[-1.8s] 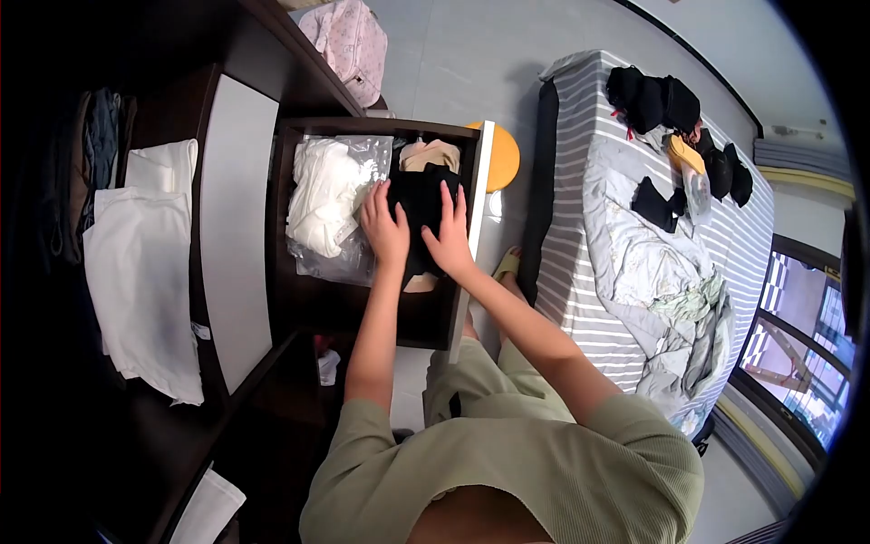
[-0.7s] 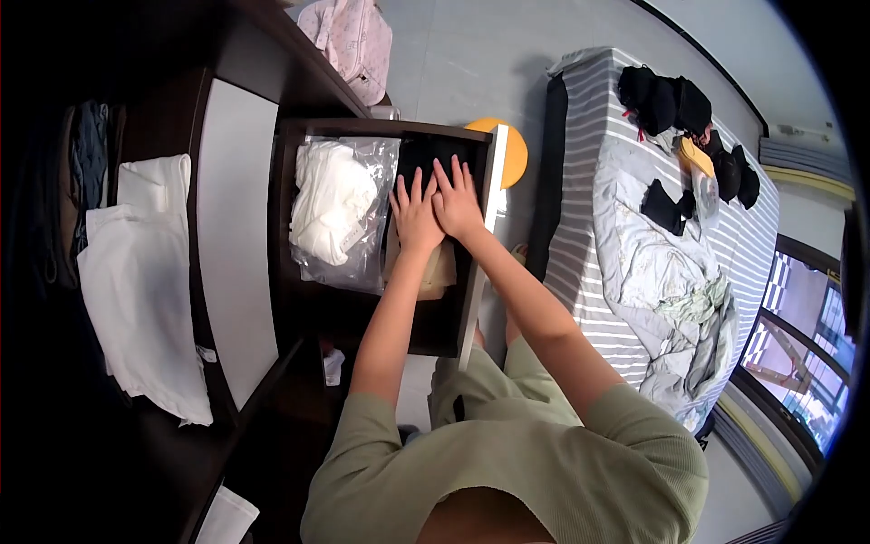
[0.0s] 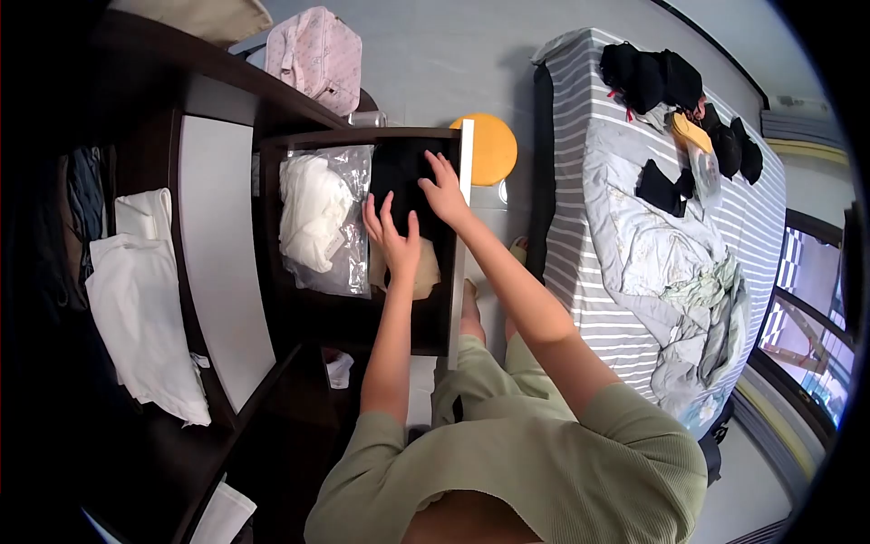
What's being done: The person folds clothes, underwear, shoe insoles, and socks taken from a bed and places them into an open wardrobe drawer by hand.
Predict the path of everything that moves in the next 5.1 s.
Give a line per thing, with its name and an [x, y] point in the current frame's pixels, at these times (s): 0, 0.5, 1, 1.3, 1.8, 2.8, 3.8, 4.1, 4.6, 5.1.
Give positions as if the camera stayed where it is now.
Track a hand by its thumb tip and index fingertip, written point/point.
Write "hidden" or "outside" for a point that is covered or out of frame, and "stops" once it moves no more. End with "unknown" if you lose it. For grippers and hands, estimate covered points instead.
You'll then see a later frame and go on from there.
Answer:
black garment with white print: [663, 189] [663, 189] [663, 189] [663, 189] [663, 189] [678, 203] [677, 189] [640, 179] [508, 234] [396, 233]
left hand: [412, 213]/[393, 194] [495, 196]/[493, 172] [632, 214]/[635, 200] [650, 223]/[656, 213] [654, 207]/[658, 200] [678, 198]/[688, 194] [687, 227]/[696, 185] [648, 217]/[654, 169] [501, 224]/[497, 201] [372, 232]/[324, 203]
right hand: [421, 181]/[429, 152] [517, 195]/[516, 173] [609, 212]/[608, 196] [643, 221]/[645, 209] [667, 218]/[672, 217] [688, 223]/[692, 217] [686, 197]/[685, 196] [659, 196]/[651, 187] [544, 226]/[528, 197] [433, 240]/[442, 207]

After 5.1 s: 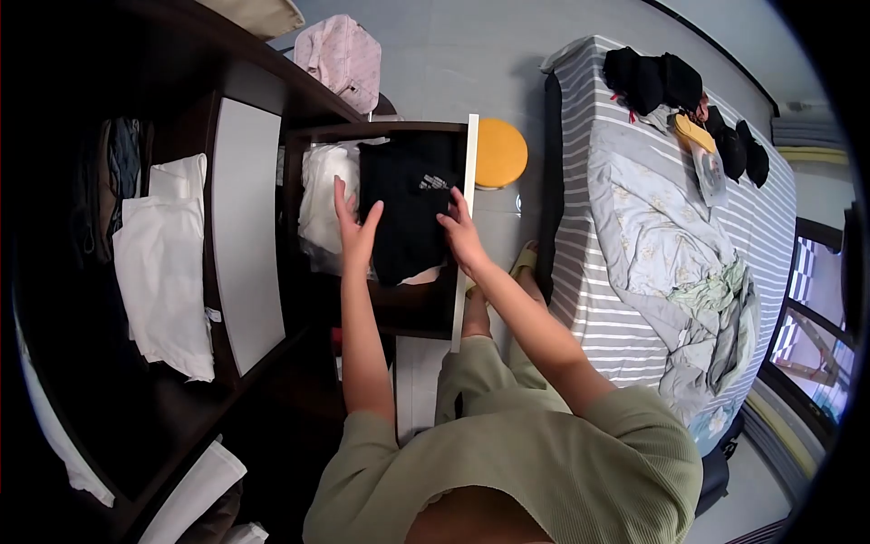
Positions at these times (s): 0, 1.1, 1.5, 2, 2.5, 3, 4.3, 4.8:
left hand: [381, 203]/[341, 178] [427, 248]/[414, 222] [442, 213]/[435, 190] [560, 158]/[559, 133] [647, 147]/[647, 132] [672, 146]/[675, 137] [678, 130]/[672, 128] [677, 136]/[673, 134]
right hand: [438, 216]/[448, 190] [396, 199]/[395, 166] [442, 189]/[438, 162] [574, 158]/[579, 131] [647, 146]/[650, 131] [678, 148]/[678, 141] [707, 147]/[708, 146] [707, 143]/[704, 141]

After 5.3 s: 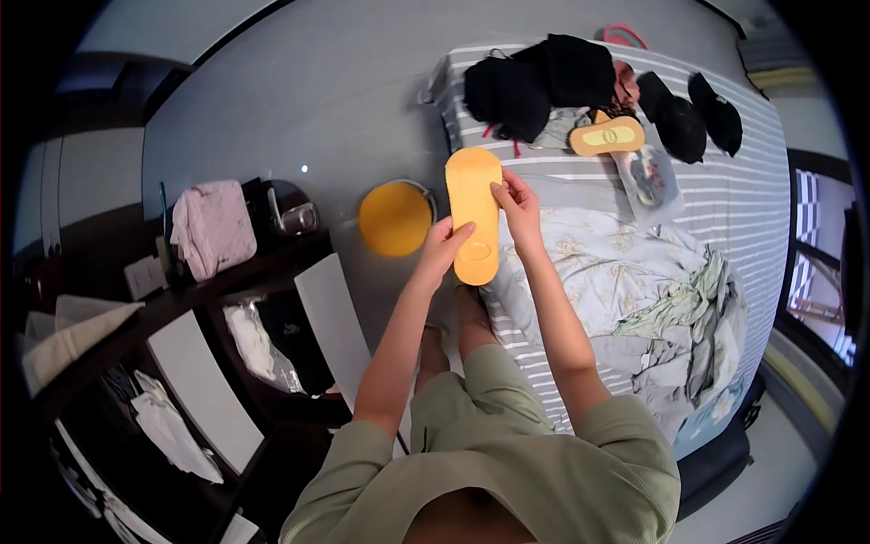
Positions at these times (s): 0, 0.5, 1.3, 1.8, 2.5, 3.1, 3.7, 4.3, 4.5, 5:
plain yellow insole: [474, 215] [352, 289] [282, 396] [296, 405] [295, 386] stops
left hand: [474, 225]/[478, 220] [345, 299]/[348, 284] [281, 404]/[280, 398] [296, 413]/[295, 410] [306, 391]/[305, 389] [303, 394]/[303, 386] [273, 391]/[269, 385] [334, 356]/[333, 343] [374, 338]/[375, 320] [495, 287]/[501, 267]
right hand: [494, 186]/[494, 169] [358, 269]/[357, 253] [299, 400]/[295, 394] [311, 406]/[312, 402] [312, 391]/[310, 380] [314, 397]/[311, 389] [281, 391]/[277, 391] [347, 348]/[338, 346] [388, 329]/[378, 326] [514, 270]/[505, 263]

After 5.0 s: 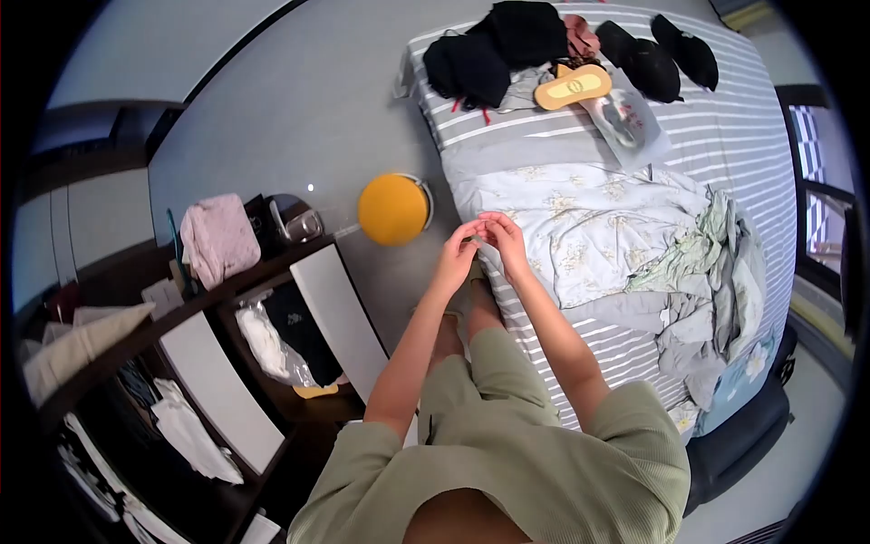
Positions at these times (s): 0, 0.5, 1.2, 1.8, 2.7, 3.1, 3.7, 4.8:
yellow insole with printed emblem: [574, 87] [574, 87] [577, 87] [564, 94] [563, 125] [508, 136] [366, 211] [301, 390]
left hand: [475, 242]/[479, 222] [536, 191]/[544, 173] [550, 123]/[539, 112] [546, 101]/[532, 98] [556, 140]/[555, 136] [500, 139]/[507, 144] [356, 232]/[366, 228] [305, 402]/[303, 397]
right hand: [491, 222]/[481, 217] [557, 163]/[550, 157] [604, 86]/[617, 76] [599, 94]/[608, 83] [595, 94]/[595, 83] [540, 114]/[534, 104] [400, 243]/[399, 245] [310, 395]/[310, 391]

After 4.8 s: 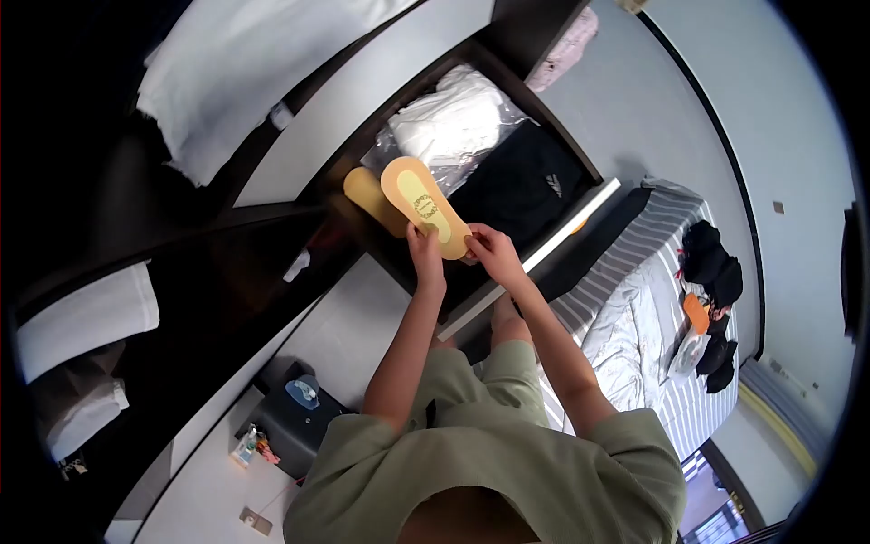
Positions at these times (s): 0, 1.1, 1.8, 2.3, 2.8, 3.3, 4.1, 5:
yellow insole with printed emblem: [426, 207] [377, 201] stops
left hand: [433, 227]/[422, 216] [396, 220]/[385, 216] [397, 220]/[380, 214] [424, 243]/[416, 225] [514, 241]/[520, 222] [617, 268]/[629, 258] [669, 325]/[675, 323] [691, 312]/[702, 308]
right hand: [467, 239]/[463, 232] [404, 224]/[406, 212] [402, 235]/[400, 222] [450, 238]/[437, 225] [542, 237]/[538, 222] [636, 270]/[635, 260] [680, 331]/[682, 325] [696, 321]/[697, 315]

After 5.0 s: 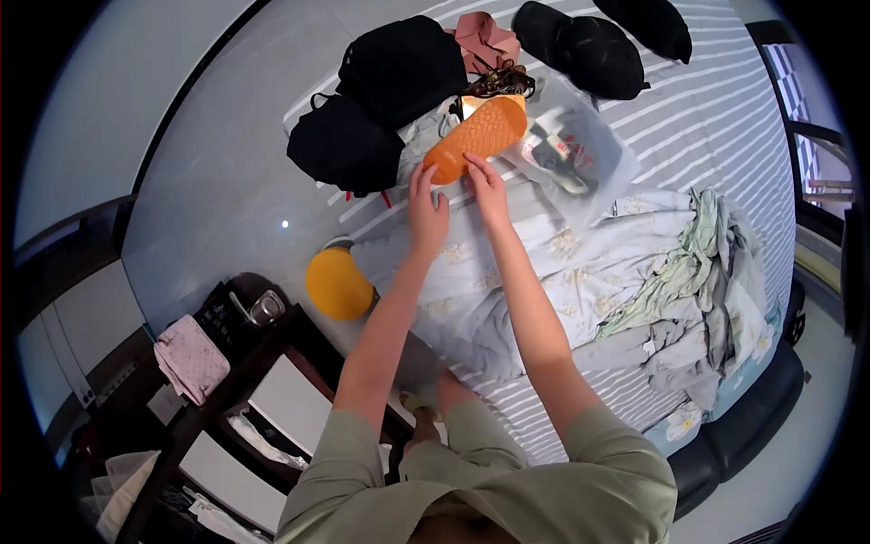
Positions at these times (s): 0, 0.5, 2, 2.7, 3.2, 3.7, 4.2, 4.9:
orange textured insole: [476, 139] [480, 161] [282, 349] [266, 448] [298, 472] [314, 465] [318, 452] [316, 455]
left hand: [441, 196]/[436, 165] [442, 203]/[444, 177] [310, 409]/[305, 394] [280, 476]/[282, 467] [307, 489]/[306, 481] [320, 481]/[320, 475] [325, 468]/[325, 463] [323, 472]/[326, 461]
right hand: [472, 166]/[465, 156] [464, 201]/[464, 178] [313, 395]/[307, 384] [277, 473]/[277, 469] [305, 483]/[302, 479] [317, 471]/[316, 466] [328, 458]/[319, 451] [330, 464]/[321, 458]

